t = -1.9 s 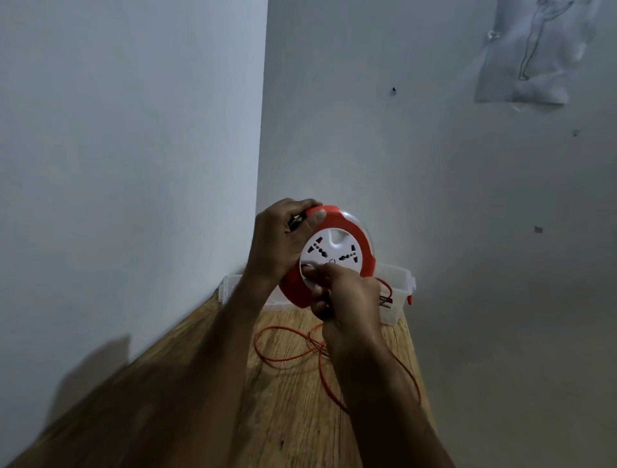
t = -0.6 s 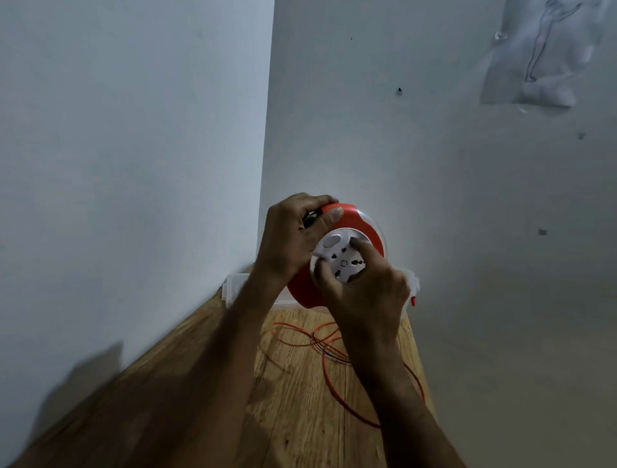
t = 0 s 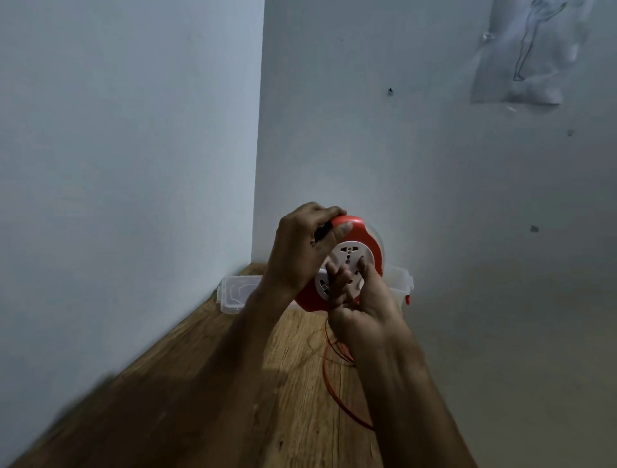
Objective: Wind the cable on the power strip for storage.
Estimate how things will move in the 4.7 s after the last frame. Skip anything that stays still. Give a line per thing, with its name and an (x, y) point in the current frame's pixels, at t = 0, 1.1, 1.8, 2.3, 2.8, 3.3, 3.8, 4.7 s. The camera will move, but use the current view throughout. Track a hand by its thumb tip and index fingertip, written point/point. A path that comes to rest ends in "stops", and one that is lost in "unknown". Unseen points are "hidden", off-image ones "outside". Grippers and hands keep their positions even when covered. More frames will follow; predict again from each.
red and white power strip reel with cable: (340, 263) (319, 261) (337, 273) (319, 257) (314, 257) (326, 261) (337, 269) (316, 249)
left hand: (349, 224)/(341, 208) (326, 217)/(321, 203) (350, 236)/(345, 218) (325, 212)/(319, 197) (315, 209)/(309, 195) (333, 217)/(327, 201) (350, 231)/(345, 212) (312, 198)/(307, 183)
right hand: (360, 250)/(330, 268) (305, 281)/(326, 243) (356, 259)/(338, 278) (324, 239)/(333, 236) (311, 290)/(302, 250) (307, 265)/(337, 240) (355, 254)/(332, 273) (328, 279)/(308, 238)

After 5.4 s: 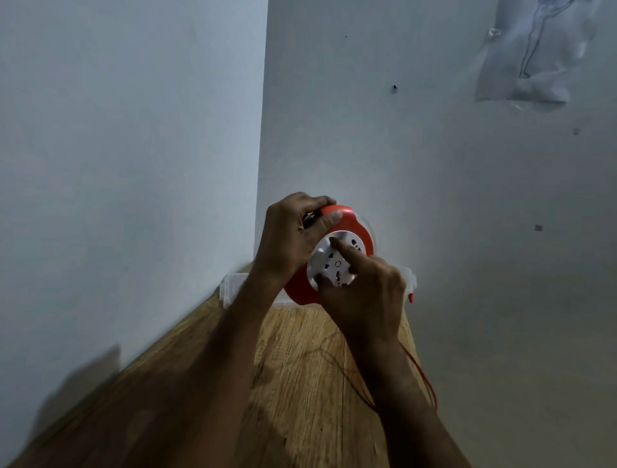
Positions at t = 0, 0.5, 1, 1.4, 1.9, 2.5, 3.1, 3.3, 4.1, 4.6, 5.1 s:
red and white power strip reel with cable: (331, 255) (342, 263) (339, 254) (318, 248) (324, 252) (340, 259) (332, 254) (321, 252) (314, 255) (333, 258) (344, 265)
left hand: (338, 211)/(330, 195) (354, 223)/(349, 205) (342, 205)/(336, 189) (317, 198)/(312, 183) (329, 204)/(323, 189) (352, 219)/(346, 200) (336, 206)/(331, 191) (326, 203)/(320, 188) (321, 207)/(317, 193) (344, 216)/(338, 198) (356, 224)/(350, 206)
right hand: (314, 270)/(337, 236) (356, 249)/(341, 266) (347, 234)/(355, 229) (332, 276)/(308, 236) (317, 282)/(324, 239) (341, 246)/(350, 261) (350, 235)/(344, 245) (319, 247)/(329, 232) (317, 289)/(310, 248) (317, 252)/(354, 239) (364, 247)/(341, 269)

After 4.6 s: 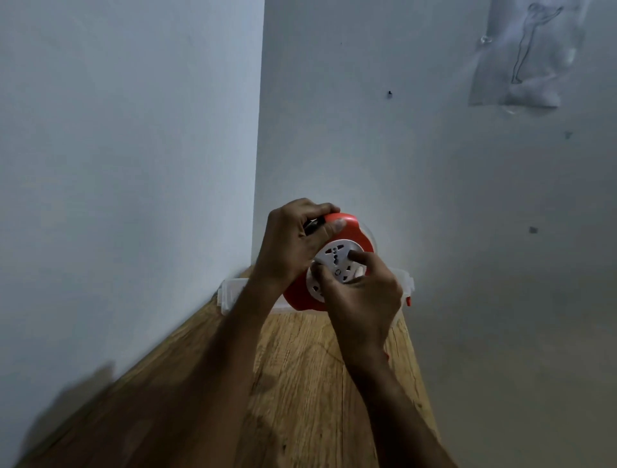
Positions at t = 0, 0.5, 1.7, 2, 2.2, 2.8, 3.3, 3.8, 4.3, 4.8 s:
red and white power strip reel with cable: (331, 262) (343, 269) (315, 260) (325, 262) (329, 262) (329, 251) (333, 248) (341, 249) (345, 182) (321, 51)
left hand: (341, 220)/(335, 203) (353, 228)/(346, 211) (318, 212)/(312, 197) (335, 218)/(328, 202) (338, 217)/(331, 201) (319, 202)/(313, 188) (310, 200)/(307, 192) (306, 212)/(305, 208) (305, 167)/(301, 169) (267, 58)/(267, 60)
right hand: (315, 257)/(351, 243) (361, 251)/(339, 273) (309, 298)/(310, 254) (308, 270)/(335, 243) (318, 258)/(351, 244) (351, 247)/(363, 237) (377, 255)/(379, 247) (380, 247)/(380, 239) (372, 193)/(371, 191) (345, 104)/(342, 109)

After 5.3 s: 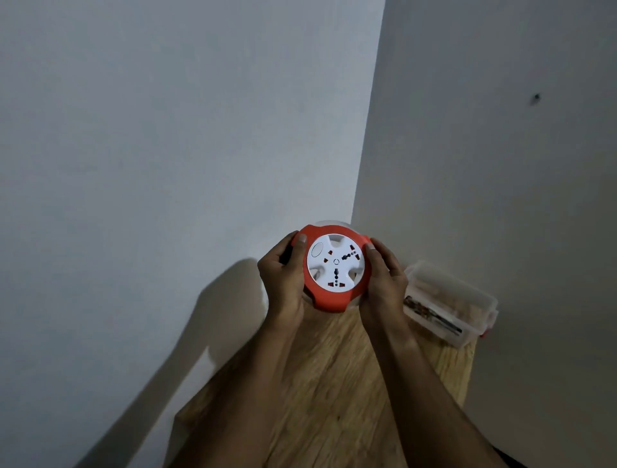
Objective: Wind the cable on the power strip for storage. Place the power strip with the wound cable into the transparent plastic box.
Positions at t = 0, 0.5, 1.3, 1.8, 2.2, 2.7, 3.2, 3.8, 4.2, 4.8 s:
red and white power strip reel with cable: (335, 264) (292, 338) (266, 385) stops
transparent plastic box: (447, 305) (447, 305) (447, 305) (447, 305) (447, 305) (447, 305) (445, 300) (448, 301) (441, 318) (405, 388)
left hand: (302, 236)/(304, 232) (265, 319)/(267, 315) (239, 370)/(244, 371) (240, 373)/(229, 378) (289, 307)/(281, 301) (398, 263)/(394, 262) (423, 261)/(417, 267) (422, 273)/(419, 265) (409, 286)/(407, 276) (370, 362)/(362, 346)
right hand: (367, 246)/(368, 241) (317, 315)/(318, 311) (288, 357)/(290, 358) (290, 359)/(293, 356) (344, 319)/(349, 310) (467, 296)/(473, 292) (492, 308)/(507, 308) (495, 309)/(503, 304) (494, 325)/(500, 318) (467, 401)/(472, 388)

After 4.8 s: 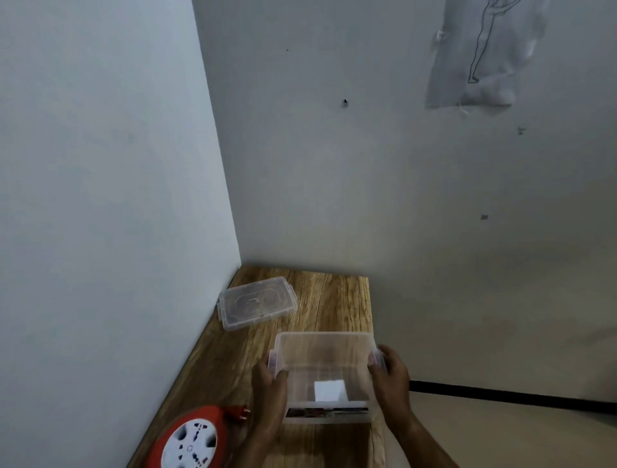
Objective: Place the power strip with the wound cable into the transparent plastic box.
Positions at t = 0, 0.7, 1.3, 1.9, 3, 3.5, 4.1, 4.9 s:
red and white power strip reel with cable: (190, 446) (190, 446) (190, 446) (189, 455) (199, 442) (196, 373) (326, 358) (329, 389)
transparent plastic box: (326, 376) (324, 394) (331, 392) stops
left hand: (288, 370)/(276, 358) (274, 385)/(261, 378) (142, 405)/(118, 393) outside (185, 455)/(140, 458) (177, 385)/(135, 378) (312, 365)/(288, 343) (315, 393)/(295, 367)
right hand: (373, 361)/(373, 348) (368, 373)/(380, 354) (221, 352)/(231, 322) (185, 434)/(198, 401) (195, 426)/(207, 401) (197, 360)/(208, 341) (336, 347)/(346, 332) (334, 393)/(348, 374)

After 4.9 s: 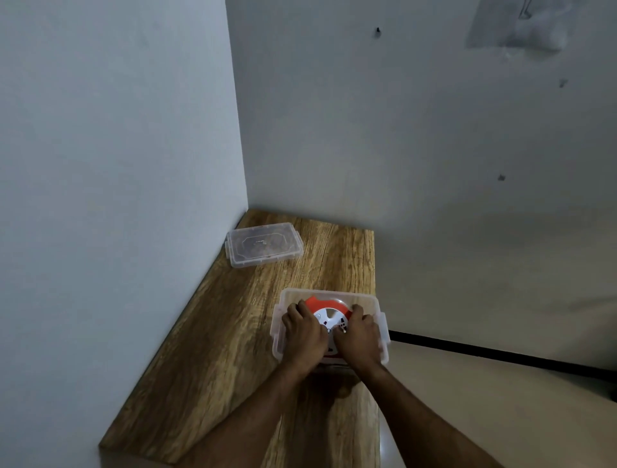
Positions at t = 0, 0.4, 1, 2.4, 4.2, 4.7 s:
left hand: (320, 325)/(302, 301) (325, 324)/(305, 301) (307, 300)/(288, 272) (248, 246)/(233, 236) (240, 249)/(232, 233) (250, 238)/(239, 220)
right hand: (337, 326)/(352, 312) (331, 328)/(346, 313) (336, 307)/(340, 289) (286, 237)/(291, 225) (285, 220)/(288, 224) (299, 232)/(301, 221)

